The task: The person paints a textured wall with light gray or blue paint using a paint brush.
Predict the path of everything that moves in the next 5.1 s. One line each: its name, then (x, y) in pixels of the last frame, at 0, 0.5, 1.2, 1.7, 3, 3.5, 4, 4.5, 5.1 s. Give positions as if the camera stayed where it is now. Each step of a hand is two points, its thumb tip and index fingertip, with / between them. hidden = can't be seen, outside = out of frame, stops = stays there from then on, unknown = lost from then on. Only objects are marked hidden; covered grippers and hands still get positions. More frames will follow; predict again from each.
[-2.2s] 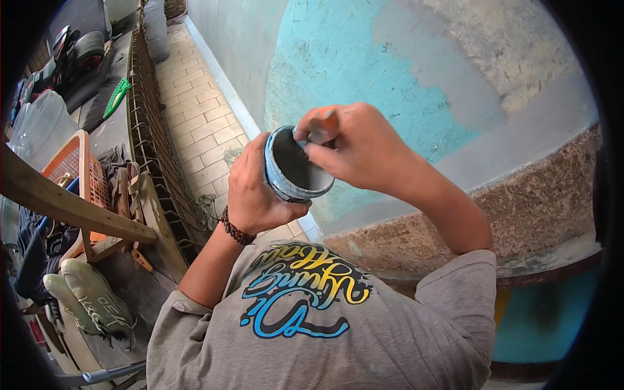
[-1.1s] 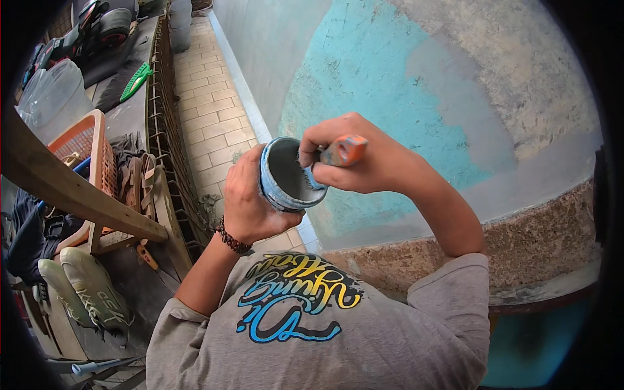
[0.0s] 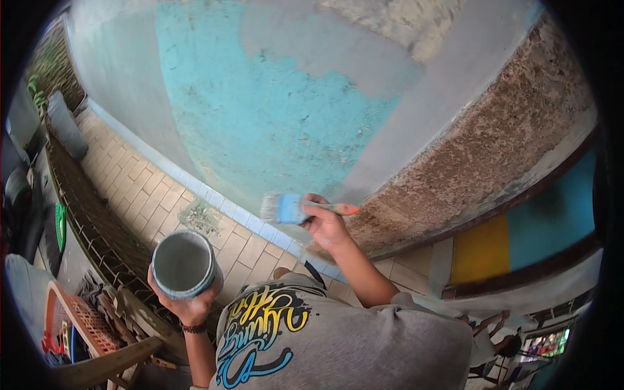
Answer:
small blue paint can: (185, 265) (234, 258) (249, 283) (232, 283) (231, 275) (231, 273) (228, 277) (224, 280) (215, 280)
paint brush with orange handle: (306, 209) (420, 141) (393, 119) (337, 190) (401, 114) (396, 84) (354, 84) (336, 140) (324, 159)
left hand: (215, 281)/(155, 259) (263, 283)/(200, 251) (279, 302)/(219, 280) (258, 307)/(201, 279) (255, 298)/(201, 268) (256, 299)/(201, 264) (253, 302)/(201, 268) (247, 301)/(197, 271) (240, 305)/(187, 275)
right hand: (307, 205)/(301, 193) (412, 129)/(412, 109) (385, 117)/(377, 108) (334, 201)/(334, 189) (381, 120)/(381, 114) (382, 93)/(373, 88) (355, 89)/(344, 88) (340, 145)/(330, 142) (318, 161)/(323, 159)

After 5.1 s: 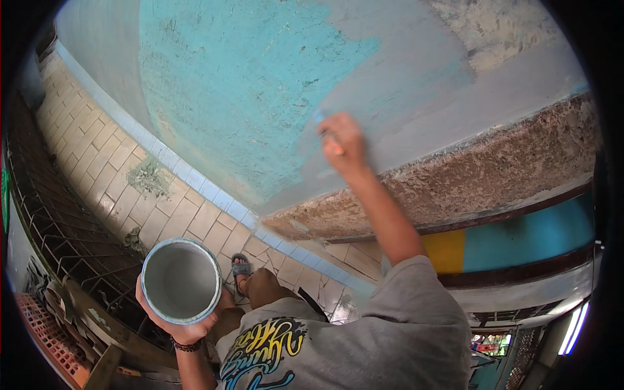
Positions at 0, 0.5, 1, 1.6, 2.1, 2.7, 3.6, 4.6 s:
small blue paint can: (181, 281) (181, 278) (188, 273) (177, 269) (181, 268) (172, 279) (180, 291) (205, 297)
paint brush with orange handle: (327, 134) (328, 129) (311, 108) (309, 83) (286, 93) (303, 28) (286, 162) (372, 149)
left hand: (219, 316)/(143, 272) (222, 319)/(143, 268) (227, 312)/(151, 259) (215, 304)/(140, 259) (220, 301)/(147, 256) (211, 314)/(137, 271) (225, 323)/(140, 280) (247, 322)/(161, 284)
right hand: (320, 135)/(325, 133) (331, 135)/(326, 131) (311, 112)/(306, 108) (305, 88)/(303, 88) (289, 97)/(282, 96) (301, 37)/(293, 33) (284, 160)/(282, 158) (365, 149)/(364, 148)

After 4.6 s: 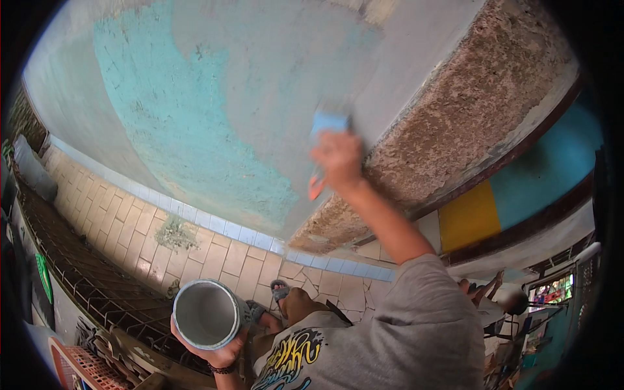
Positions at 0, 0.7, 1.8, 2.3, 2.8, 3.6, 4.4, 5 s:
small blue paint can: (209, 315) (211, 327) (208, 343) (202, 339) (201, 337) (188, 339) (183, 337) (191, 322)
paint brush with orange handle: (325, 148) (314, 178) (202, 329) (190, 325) (181, 329) (155, 324) (184, 328) (260, 211)
left hand: (247, 332)/(174, 310) (252, 342)/(179, 322) (242, 341)/(170, 348) (232, 340)/(163, 347) (231, 340)/(159, 340) (220, 343)/(149, 345) (218, 344)/(147, 340) (227, 332)/(158, 322)
right hand: (318, 151)/(318, 151) (315, 176)/(314, 179) (209, 348)/(198, 340) (196, 341)/(182, 335) (189, 338)/(177, 334) (173, 337)/(153, 328) (202, 334)/(192, 339) (279, 211)/(266, 204)

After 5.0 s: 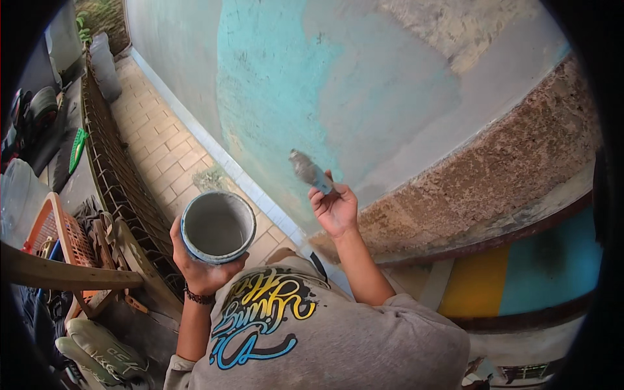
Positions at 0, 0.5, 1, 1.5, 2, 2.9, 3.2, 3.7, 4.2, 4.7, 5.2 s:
small blue paint can: (218, 227) (211, 220) (214, 191) (206, 184) (201, 180) (193, 167) (191, 165) (187, 162) (177, 165) (182, 168) (184, 180)
paint brush with orange handle: (318, 178) (311, 188) (340, 82) (285, 143) (301, 121) (303, 49) (276, 109) (297, 75) (329, 42) (340, 35) (313, 129)
left hand: (243, 253)/(190, 212) (240, 246)/(181, 210) (241, 217)/(187, 183) (225, 199)/(184, 175) (216, 196)/(178, 172) (207, 182)/(173, 159) (199, 175)/(172, 158) (201, 179)/(169, 156) (193, 179)/(158, 157) (198, 184)/(163, 159) (199, 195)/(164, 172)
right hand: (333, 185)/(325, 175) (317, 186)/(313, 183) (329, 81)/(333, 63) (288, 143)/(280, 138) (302, 122)/(293, 116) (301, 50)/(296, 46) (276, 109)/(271, 108) (296, 79)/(291, 72) (322, 44)/(317, 37) (335, 37)/(332, 32) (318, 132)/(311, 129)

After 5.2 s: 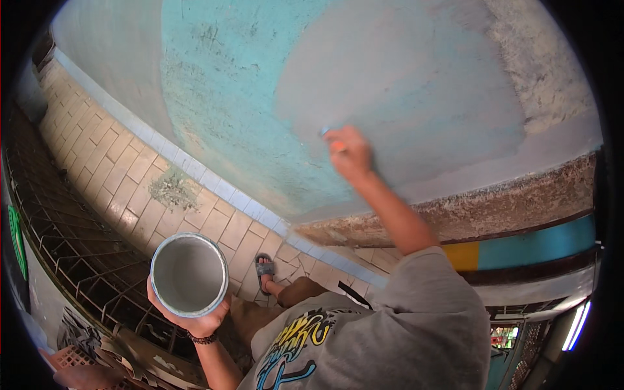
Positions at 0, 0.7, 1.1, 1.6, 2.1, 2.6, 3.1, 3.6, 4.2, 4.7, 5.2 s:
small blue paint can: (189, 275) (202, 264) (206, 270) (210, 275) (199, 280) (200, 283) (277, 318) (313, 344) (338, 383) outside (336, 373)
paint brush with orange handle: (331, 139) (371, 170) (359, 166) (289, 154) (263, 156) (279, 208) (316, 231) (331, 233) (362, 244) (352, 266) (344, 244)
left hand: (223, 290)/(153, 272) (233, 277)/(163, 256) (238, 286)/(170, 265) (248, 294)/(172, 268) (238, 304)/(159, 276) (241, 292)/(161, 279) (318, 320)/(232, 329) (339, 336)/(290, 359) (365, 371)/outside (357, 388)/outside (358, 361)/outside
right hand: (337, 144)/(329, 141) (356, 170)/(351, 164) (357, 166)/(355, 163) (290, 157)/(288, 154) (262, 151)/(264, 152) (279, 207)/(275, 207) (314, 235)/(311, 228) (327, 237)/(323, 228) (359, 243)/(356, 234) (350, 265)/(345, 258) (343, 242)/(337, 234)

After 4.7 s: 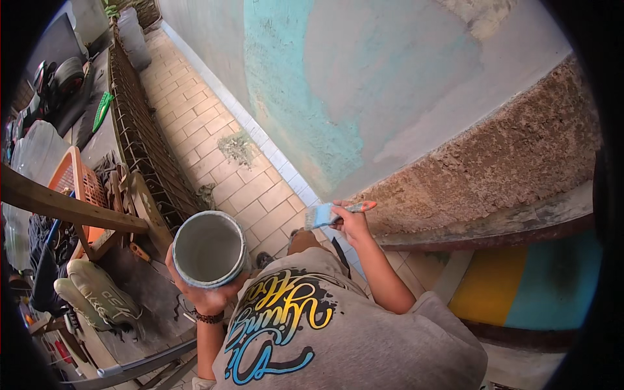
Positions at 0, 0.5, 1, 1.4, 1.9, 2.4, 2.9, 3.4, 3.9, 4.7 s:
small blue paint can: (210, 250) (226, 210) (260, 174) (282, 154) (308, 117) (285, 136) (302, 171) (293, 178) (282, 183) (276, 179)
paint brush with orange handle: (337, 213) (332, 182) (345, 167) (357, 171) (363, 187) (346, 194) (335, 211) (318, 209) (303, 185) (283, 176)
left hand: (243, 278)/(179, 240) (259, 235)/(192, 200) (293, 199)/(228, 162) (313, 183)/(251, 139) (324, 149)/(284, 99) (297, 161)/(263, 124) (308, 188)/(291, 158) (292, 192)/(289, 167) (279, 195)/(279, 174) (276, 190)/(271, 169)
right hand: (334, 207)/(334, 203) (330, 177)/(329, 172) (342, 166)/(342, 158) (353, 169)/(352, 164) (357, 187)/(359, 183) (338, 194)/(340, 191) (330, 211)/(333, 207) (314, 211)/(314, 208) (302, 184)/(304, 183) (281, 176)/(281, 174)

